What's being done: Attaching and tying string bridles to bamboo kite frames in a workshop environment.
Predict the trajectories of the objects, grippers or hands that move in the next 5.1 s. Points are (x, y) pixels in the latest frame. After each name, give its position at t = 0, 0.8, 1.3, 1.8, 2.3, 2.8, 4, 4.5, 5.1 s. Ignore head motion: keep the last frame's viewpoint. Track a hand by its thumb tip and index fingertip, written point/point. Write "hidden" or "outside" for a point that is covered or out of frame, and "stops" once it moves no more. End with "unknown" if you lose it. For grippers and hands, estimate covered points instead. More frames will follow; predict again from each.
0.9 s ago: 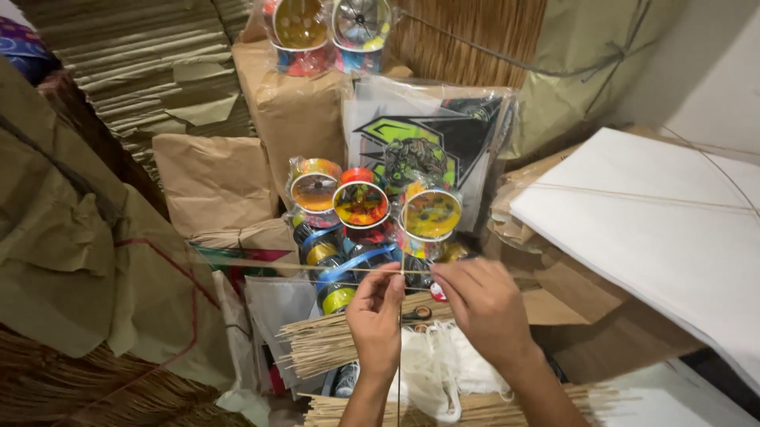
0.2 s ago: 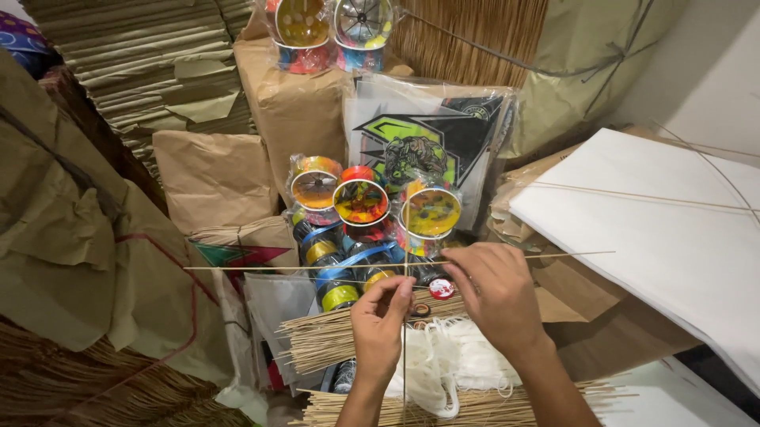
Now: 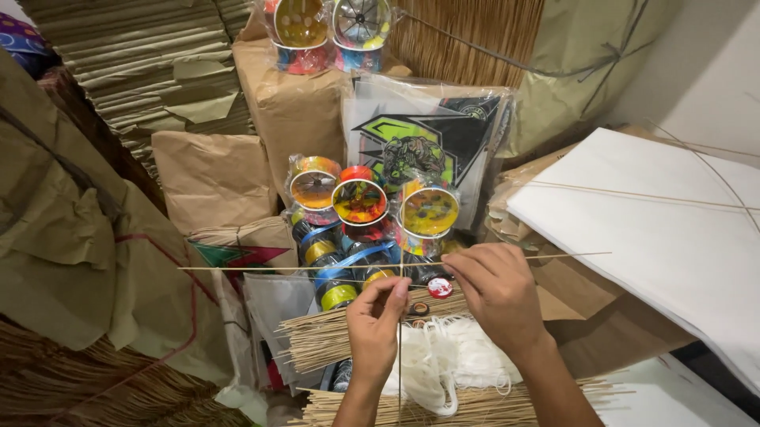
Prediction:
crossed bamboo kite frame: (403, 266) (437, 323) (443, 332) (441, 329) (441, 320) (433, 315) (426, 290) (427, 286) (427, 279)
left hand: (405, 286)/(412, 285) (437, 337)/(440, 335) (442, 344)/(445, 336) (441, 340)/(450, 347) (440, 333)/(450, 340) (434, 325)/(446, 330) (420, 292)/(417, 290) (418, 291)/(418, 282) (421, 284)/(421, 277)
right hand: (446, 269)/(447, 262) (452, 327)/(452, 321) (457, 339)/(455, 334) (454, 347)/(455, 331) (455, 338)/(453, 319) (446, 323)/(446, 310) (432, 294)/(437, 294) (432, 285)/(434, 285) (430, 278)/(438, 288)

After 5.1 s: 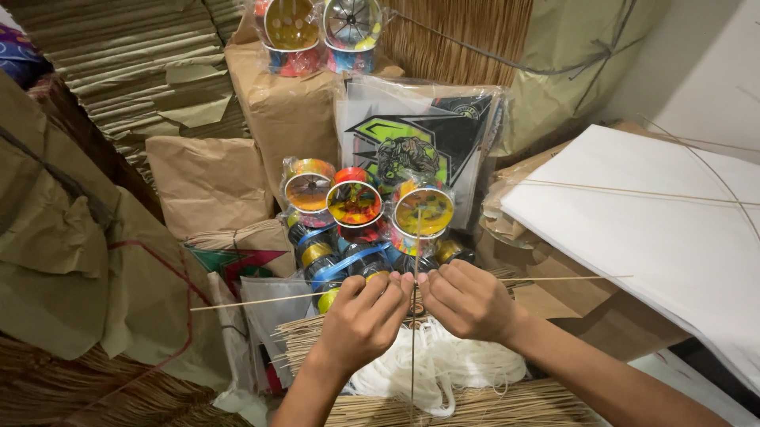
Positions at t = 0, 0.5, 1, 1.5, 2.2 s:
crossed bamboo kite frame: (416, 281) (413, 280) (423, 268) (419, 279) (398, 271)
left hand: (409, 286)/(409, 279) (398, 285)/(403, 269) (416, 299)/(423, 296) (425, 306)/(429, 304) (404, 301)/(409, 294)
right hand: (418, 280)/(426, 289) (419, 288)/(421, 280) (429, 275)/(431, 266) (427, 282)/(430, 274) (418, 385)/(417, 371)

